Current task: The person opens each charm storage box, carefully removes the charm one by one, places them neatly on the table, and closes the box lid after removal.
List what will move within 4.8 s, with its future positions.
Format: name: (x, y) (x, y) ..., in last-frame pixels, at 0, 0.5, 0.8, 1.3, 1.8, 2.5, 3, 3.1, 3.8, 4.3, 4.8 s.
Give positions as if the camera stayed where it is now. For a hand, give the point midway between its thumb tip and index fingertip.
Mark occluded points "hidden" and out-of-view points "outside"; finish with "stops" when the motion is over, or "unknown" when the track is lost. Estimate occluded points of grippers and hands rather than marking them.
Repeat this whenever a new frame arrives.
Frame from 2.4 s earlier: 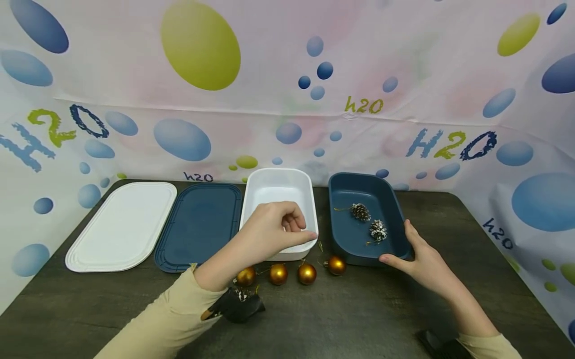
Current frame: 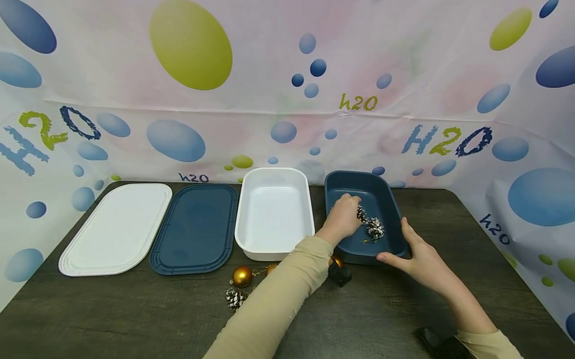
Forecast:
white-tipped pine cone ornament: (361, 213) (365, 220) (365, 220) (365, 216) (366, 202) (359, 201) (324, 231) (313, 235) (283, 285) (280, 296) (281, 298)
left hand: (360, 209) (359, 218) (361, 220) (364, 217) (366, 202) (358, 203) (320, 231) (310, 238) (279, 287) (275, 298) (277, 299)

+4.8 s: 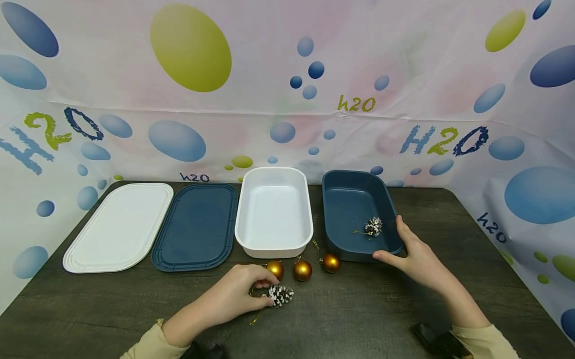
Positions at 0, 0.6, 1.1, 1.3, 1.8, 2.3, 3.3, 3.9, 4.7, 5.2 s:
left hand: (276, 296) (276, 297) (277, 299) (277, 297) (277, 278) (307, 252) (370, 236) (384, 226) (380, 229) (377, 233)

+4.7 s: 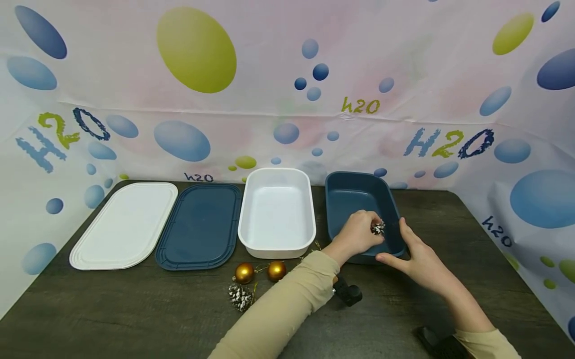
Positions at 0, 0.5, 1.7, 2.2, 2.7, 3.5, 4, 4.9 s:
white-tipped pine cone ornament: (377, 228) (379, 229) (384, 236) (388, 228) (371, 224) (331, 297) stops
left hand: (383, 232) (380, 236) (380, 235) (383, 225) (367, 223) (329, 293) (327, 297) (324, 289)

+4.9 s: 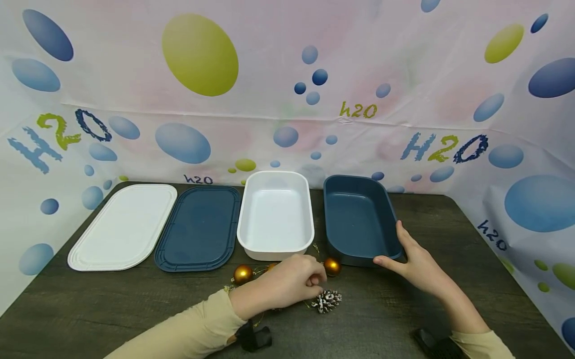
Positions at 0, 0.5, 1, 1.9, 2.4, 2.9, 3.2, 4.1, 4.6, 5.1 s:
white plastic box lid: (124, 226) (124, 226) (124, 226) (124, 226) (124, 226) (123, 226) (122, 226) (133, 204) (132, 207) (150, 189)
left hand: (322, 289) (280, 268) (228, 249) (141, 252) (138, 256) (141, 259) (140, 260) (119, 230) (102, 217) (107, 212)

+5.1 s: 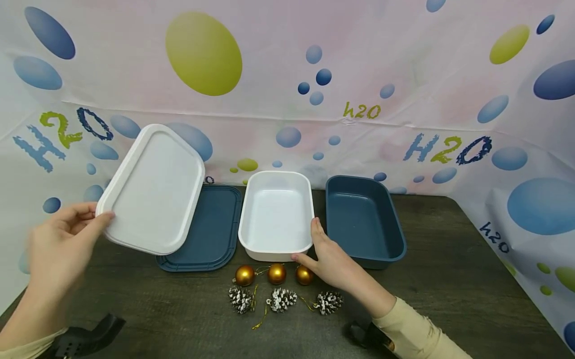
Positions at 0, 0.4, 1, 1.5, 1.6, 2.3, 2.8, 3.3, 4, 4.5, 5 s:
white plastic box lid: (153, 189) (176, 192) (202, 194) (226, 197) (232, 199) (255, 209) (264, 211) (270, 206) (273, 208) stops
left hand: (108, 212) (127, 217) (151, 221) (178, 225) (183, 226) (209, 234) (219, 228) (227, 217) (234, 218) unknown

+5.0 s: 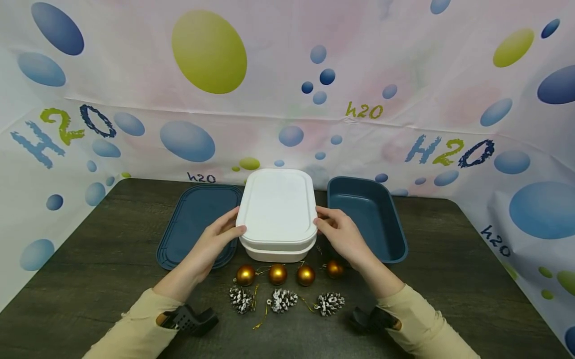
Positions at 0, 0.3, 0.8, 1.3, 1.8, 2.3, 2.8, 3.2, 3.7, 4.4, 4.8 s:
right hand: (314, 215) (312, 218) (312, 221) (311, 225) (310, 227) (310, 228) (311, 230) (310, 231) (314, 229) (355, 232) (381, 236)

